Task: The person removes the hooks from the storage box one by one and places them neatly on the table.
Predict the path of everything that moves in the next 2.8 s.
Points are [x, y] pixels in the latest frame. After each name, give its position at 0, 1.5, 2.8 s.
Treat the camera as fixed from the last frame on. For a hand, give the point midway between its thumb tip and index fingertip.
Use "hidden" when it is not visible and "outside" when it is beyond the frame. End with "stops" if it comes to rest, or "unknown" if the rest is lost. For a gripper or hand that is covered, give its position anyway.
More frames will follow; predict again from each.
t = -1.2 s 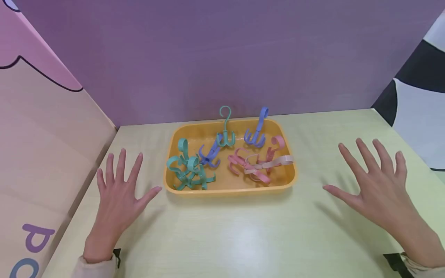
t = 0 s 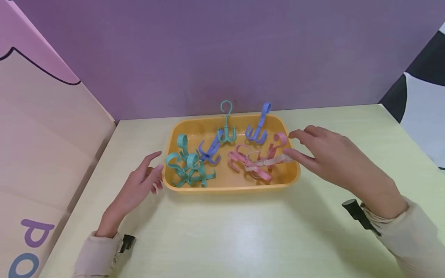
beige plastic hook: [269, 162] [270, 160] [262, 154]
left hand: [173, 158] [178, 171] [178, 171]
right hand: [295, 148] [280, 151] [264, 154]

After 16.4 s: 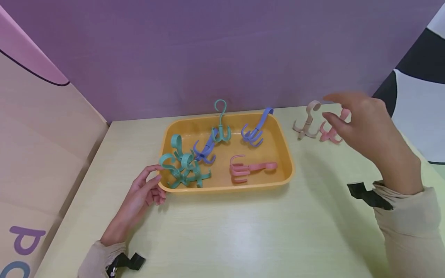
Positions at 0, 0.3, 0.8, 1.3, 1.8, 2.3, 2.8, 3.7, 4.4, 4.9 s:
pink plastic hook: [254, 168] [254, 168] [254, 168] [252, 166] [254, 167] [252, 169] [248, 167] [253, 162] [258, 155] [267, 148]
right hand: [325, 110] [301, 130] [276, 161] [274, 165] [277, 167] [275, 166] [262, 159] [262, 150] [267, 146] [279, 141]

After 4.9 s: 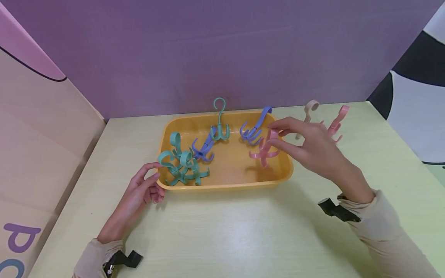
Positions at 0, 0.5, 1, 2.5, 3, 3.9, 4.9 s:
pink plastic hook: [266, 147] [282, 136] [296, 128] [381, 112] [372, 116] [360, 124] [371, 118]
right hand: [278, 140] [294, 128] [311, 119] [387, 90] [381, 97] [371, 105] [370, 95]

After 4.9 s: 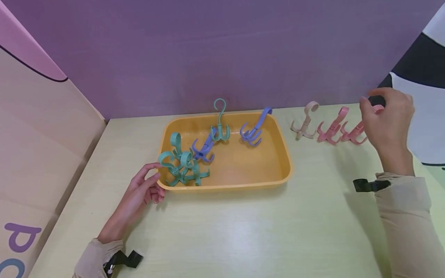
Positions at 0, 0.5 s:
right hand: [370, 96] [335, 100]

